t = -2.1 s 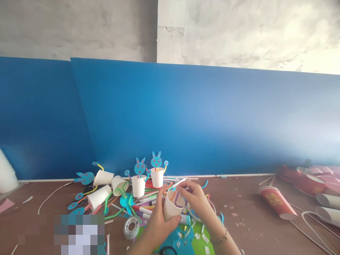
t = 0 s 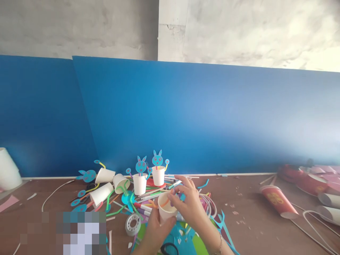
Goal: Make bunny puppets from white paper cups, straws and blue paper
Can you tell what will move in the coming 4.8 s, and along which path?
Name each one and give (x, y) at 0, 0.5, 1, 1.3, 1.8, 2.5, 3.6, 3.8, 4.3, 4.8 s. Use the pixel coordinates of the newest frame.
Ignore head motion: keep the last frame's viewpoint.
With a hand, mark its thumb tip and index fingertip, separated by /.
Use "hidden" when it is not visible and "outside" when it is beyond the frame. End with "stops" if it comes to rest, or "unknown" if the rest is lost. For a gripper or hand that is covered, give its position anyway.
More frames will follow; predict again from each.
white paper cup with purple, orange and pink straws: (167, 208) (167, 210) (166, 207) (167, 208) (170, 213) (169, 189) (170, 191) (169, 191) (165, 198) (165, 199)
left hand: (173, 214)/(168, 196) (173, 213)/(168, 195) (170, 208)/(167, 191) (171, 207)/(168, 190) (174, 216)/(173, 195) (165, 201)/(171, 195) (171, 204)/(173, 210) (172, 204)/(174, 211) (162, 197)/(165, 186) (161, 195)/(163, 188)
right hand: (170, 194)/(172, 201) (170, 194)/(168, 194) (176, 189)/(176, 197) (176, 190)/(183, 201) (170, 189)/(178, 174) (168, 189)/(169, 185) (170, 189)/(170, 183) (170, 190)/(169, 184) (168, 193)/(165, 190) (175, 189)/(171, 190)

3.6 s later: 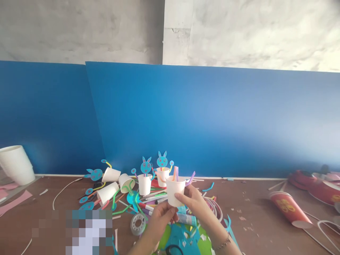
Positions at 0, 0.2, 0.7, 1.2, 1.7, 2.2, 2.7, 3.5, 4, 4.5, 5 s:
white paper cup with purple, orange and pink straws: (175, 192) (175, 193) (170, 199) (170, 200) (173, 198) (170, 204) (170, 205) (169, 207) (170, 196) stops
left hand: (176, 205)/(178, 211) (177, 206)/(179, 212) (168, 198)/(170, 187) (167, 196)/(168, 189) (163, 191)/(166, 185) (159, 186)/(159, 198) (160, 187)/(160, 198) (158, 186)/(161, 195) (172, 201)/(170, 187) stops
right hand: (176, 190)/(175, 185) (175, 191)/(174, 185) (174, 194)/(170, 191) (180, 191)/(176, 192) (173, 193)/(174, 179) (169, 204)/(171, 183) (170, 207)/(170, 185) (169, 208)/(168, 187) (176, 187)/(173, 182) (180, 184)/(181, 192) (171, 196)/(170, 190)

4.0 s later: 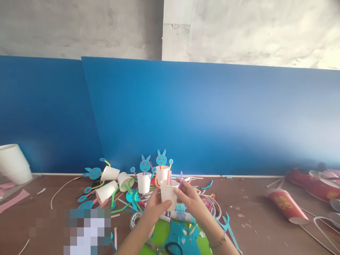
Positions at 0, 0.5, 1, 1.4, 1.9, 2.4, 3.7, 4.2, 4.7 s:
white paper cup with purple, orange and pink straws: (169, 195) (170, 196) (170, 194) (170, 193) (160, 203) (161, 208) stops
roll of clear tape: (135, 220) (135, 220) (135, 220) (135, 220) (135, 220) (135, 220) (135, 220) (135, 220) (151, 219)
left hand: (171, 200)/(169, 186) (171, 199)/(169, 185) (173, 200)/(169, 186) (175, 203)/(170, 188) (163, 209)/(158, 196) (162, 214)/(151, 196) unknown
right hand: (175, 186)/(172, 180) (179, 182)/(180, 191) (170, 195)/(169, 189) (170, 200)/(169, 190) (188, 198)/(186, 204) (187, 216)/(181, 209) (188, 210)/(187, 215) (149, 243)/(139, 226) (155, 229)/(153, 226)

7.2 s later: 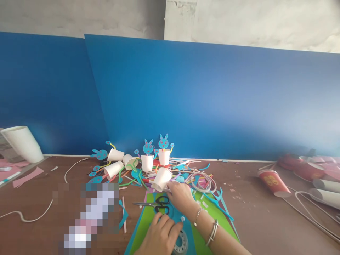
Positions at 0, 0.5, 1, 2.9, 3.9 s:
white marker with purple end: hidden (168, 188) (173, 195) (189, 181) (215, 166)
left hand: (186, 251)/(180, 225) (157, 199)/(161, 188) (161, 206)/(167, 200) (128, 148)/(126, 146) (185, 164)/(184, 159)
right hand: (170, 190)/(169, 191) (176, 189)/(172, 188) (164, 197)/(166, 199) (178, 175)/(185, 185) (211, 157)/(213, 169)

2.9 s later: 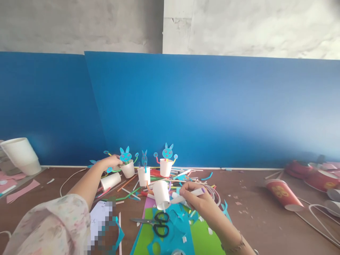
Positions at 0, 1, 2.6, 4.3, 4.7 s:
roll of clear tape: (178, 252) (178, 252) (178, 252) hidden outside
white marker with purple end: (189, 196) (216, 179) (213, 180) (174, 228) (174, 223)
blue bunny cup puppet with yellow and orange straws: (166, 166) hidden hidden (118, 180) (118, 180)
left hand: (126, 157)/(124, 155) (186, 174)/(184, 168) unknown
right hand: (177, 188)/(185, 199) (211, 168)/(214, 181) (205, 171)/(208, 181) (166, 227)/(173, 231) (163, 219)/(172, 226)

